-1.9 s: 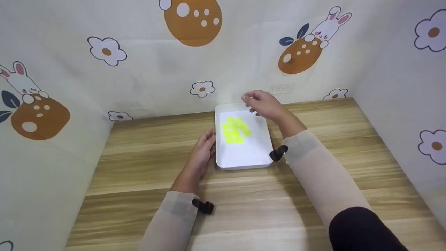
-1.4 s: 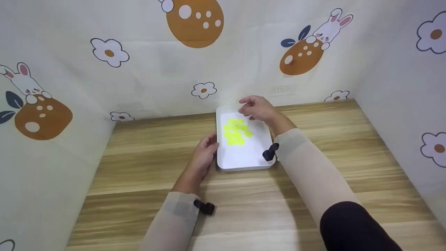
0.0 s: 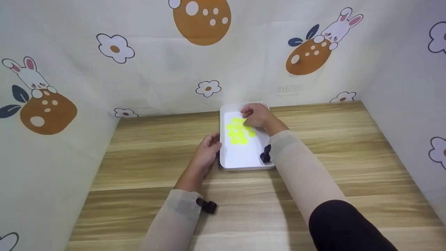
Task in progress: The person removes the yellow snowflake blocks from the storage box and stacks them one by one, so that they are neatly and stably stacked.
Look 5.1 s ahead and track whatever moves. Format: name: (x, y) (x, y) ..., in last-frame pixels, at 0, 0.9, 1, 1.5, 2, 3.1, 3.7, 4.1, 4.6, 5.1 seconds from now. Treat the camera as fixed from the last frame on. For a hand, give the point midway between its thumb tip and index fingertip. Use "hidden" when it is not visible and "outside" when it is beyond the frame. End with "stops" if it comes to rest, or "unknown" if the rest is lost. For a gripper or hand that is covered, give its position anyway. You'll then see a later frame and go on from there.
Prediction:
yellow snowflake block: (242, 122) (243, 119) (242, 117) (246, 105) (264, 103) (287, 116) (288, 122) stops
right hand: (241, 121) (241, 115) (241, 113) (245, 101) (264, 98) (289, 113) (290, 118) (291, 118) (278, 111) (257, 107)

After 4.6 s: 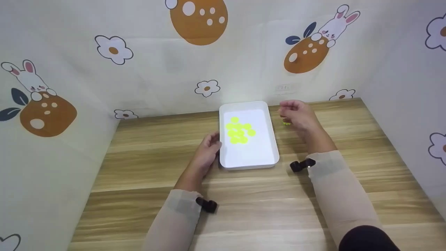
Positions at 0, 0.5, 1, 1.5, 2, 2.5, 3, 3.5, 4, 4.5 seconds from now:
yellow snowflake block: (248, 127) (248, 127) (248, 127) (248, 127) (247, 128) (246, 127) (246, 123) (244, 109) (255, 105) (272, 110)
right hand: (277, 110) (256, 106) (244, 108) (241, 117) (242, 126) (241, 127) (244, 118) (243, 106) (256, 101) (273, 105)

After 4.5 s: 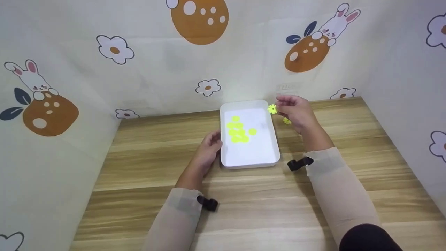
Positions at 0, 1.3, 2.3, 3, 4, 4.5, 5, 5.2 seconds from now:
yellow snowflake block: (272, 109) (288, 119) (288, 120) (286, 120) stops
right hand: (273, 104) (291, 116) (290, 118) (289, 117) (280, 108) (258, 105) (246, 109) (245, 112)

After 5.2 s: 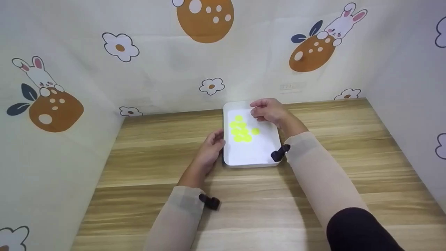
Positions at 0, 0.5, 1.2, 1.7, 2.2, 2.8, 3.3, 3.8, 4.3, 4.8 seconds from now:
yellow snowflake block: (256, 131) (256, 131) (255, 131) (254, 126) (251, 119) (260, 106) (280, 109) (288, 116) (288, 120) (287, 121)
right hand: (248, 111) (250, 125) (253, 131) (251, 127) (247, 120) (257, 106) (278, 108) (288, 115) stops

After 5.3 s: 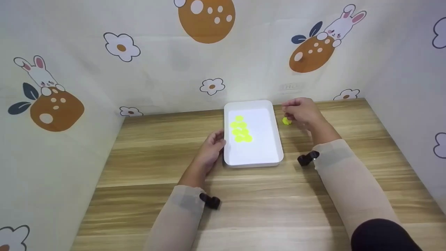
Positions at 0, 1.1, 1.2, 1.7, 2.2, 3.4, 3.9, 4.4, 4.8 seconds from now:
yellow snowflake block: (240, 119) (240, 119) (240, 119) (240, 119) (240, 119) (241, 116) (240, 111) (242, 103) (251, 101)
right hand: (280, 110) (241, 109) (239, 110) (236, 114) (237, 119) (239, 117) (239, 109) (242, 100) (252, 99)

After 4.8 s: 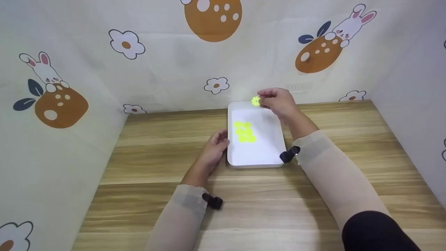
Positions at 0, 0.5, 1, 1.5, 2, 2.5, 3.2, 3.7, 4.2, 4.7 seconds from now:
yellow snowflake block: (256, 101) (276, 103) (290, 112) (291, 119) stops
right hand: (256, 99) (276, 100) (290, 108) (292, 115) (292, 117) (291, 114) (262, 105) (250, 107) (246, 110) (245, 116)

